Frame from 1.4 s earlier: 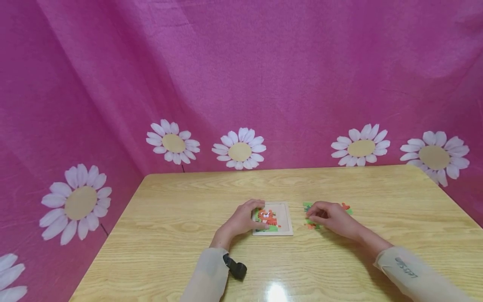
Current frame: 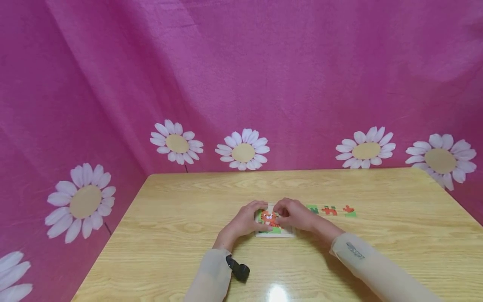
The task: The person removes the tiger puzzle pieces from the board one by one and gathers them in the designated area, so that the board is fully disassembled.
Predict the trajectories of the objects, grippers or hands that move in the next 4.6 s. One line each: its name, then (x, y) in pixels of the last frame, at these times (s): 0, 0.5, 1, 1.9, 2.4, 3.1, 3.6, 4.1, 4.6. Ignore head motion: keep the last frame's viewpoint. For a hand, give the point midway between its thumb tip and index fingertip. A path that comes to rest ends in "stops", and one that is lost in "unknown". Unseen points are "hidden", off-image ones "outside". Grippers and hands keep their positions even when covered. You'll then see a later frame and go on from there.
orange and white tiger face puzzle piece: (273, 220) (273, 219) (272, 219) (274, 218) (275, 218) (283, 219) (293, 220) (303, 222) (314, 224)
right hand: (276, 213) (276, 213) (275, 213) (276, 211) (277, 210) (286, 209) (295, 211) (304, 213) (314, 215)

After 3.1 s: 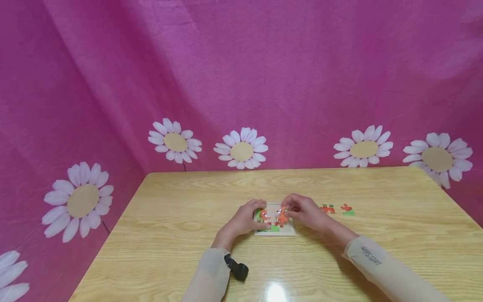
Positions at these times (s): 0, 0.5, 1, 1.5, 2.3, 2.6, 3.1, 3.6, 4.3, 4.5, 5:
orange and white tiger face puzzle piece: (281, 217) (291, 219) (301, 221) (312, 222) (329, 225) (333, 226) stops
right hand: (284, 208) (293, 210) (302, 211) (312, 213) (328, 215) (332, 216) (335, 215) (335, 216) (333, 217) (329, 218) (311, 217)

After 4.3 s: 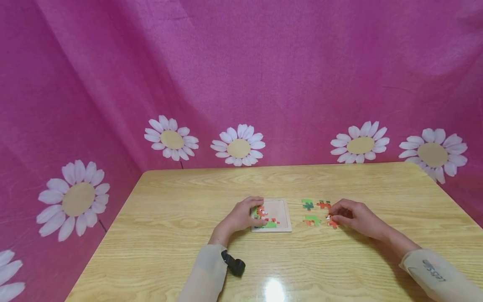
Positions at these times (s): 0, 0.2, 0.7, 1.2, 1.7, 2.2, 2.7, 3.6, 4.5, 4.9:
green puzzle piece with orange tiger paws: (272, 223) (272, 223) (272, 223) (272, 223) (272, 223) (272, 223) (270, 224) (271, 223) (280, 222) (289, 221)
right hand: (329, 213) (325, 214) (308, 214) (285, 216) (275, 218) (273, 220) (272, 220) (273, 217) (283, 215) (292, 214)

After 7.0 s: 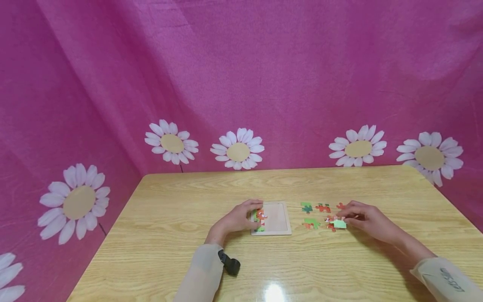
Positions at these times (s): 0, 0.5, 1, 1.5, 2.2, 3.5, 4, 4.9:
green puzzle piece with orange tiger paws: (340, 222) (348, 224) (350, 223) (350, 223) (350, 224) hidden (350, 224) (350, 224)
right hand: (338, 215) (347, 215) (348, 215) (348, 217) (349, 216) (319, 213) (291, 210) (263, 209)

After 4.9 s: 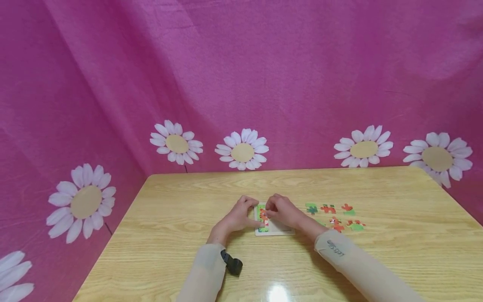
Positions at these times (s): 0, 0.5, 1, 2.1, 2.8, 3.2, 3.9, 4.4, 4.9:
green corner puzzle piece with tiger ear: (262, 207) (262, 207) (262, 208) (262, 206) (261, 207) (263, 207) (276, 211) (287, 218) (297, 226)
right hand: (268, 209) (268, 208) (268, 205) (266, 204) (266, 203) (268, 202) (280, 207) (290, 213) (301, 221)

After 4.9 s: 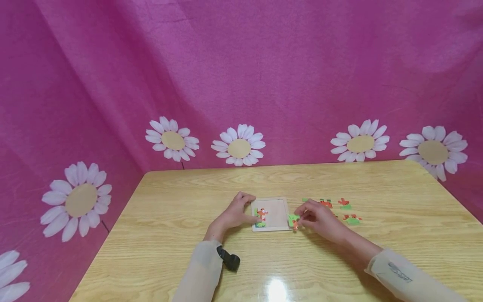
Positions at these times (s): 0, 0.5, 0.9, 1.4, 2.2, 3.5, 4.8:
green corner puzzle piece with tiger ear: (294, 221) (302, 226) (309, 229) (315, 232) (316, 235) (317, 239) hidden
right hand: (297, 216) (306, 221) (312, 224) (317, 227) (318, 229) (281, 213) (265, 209)

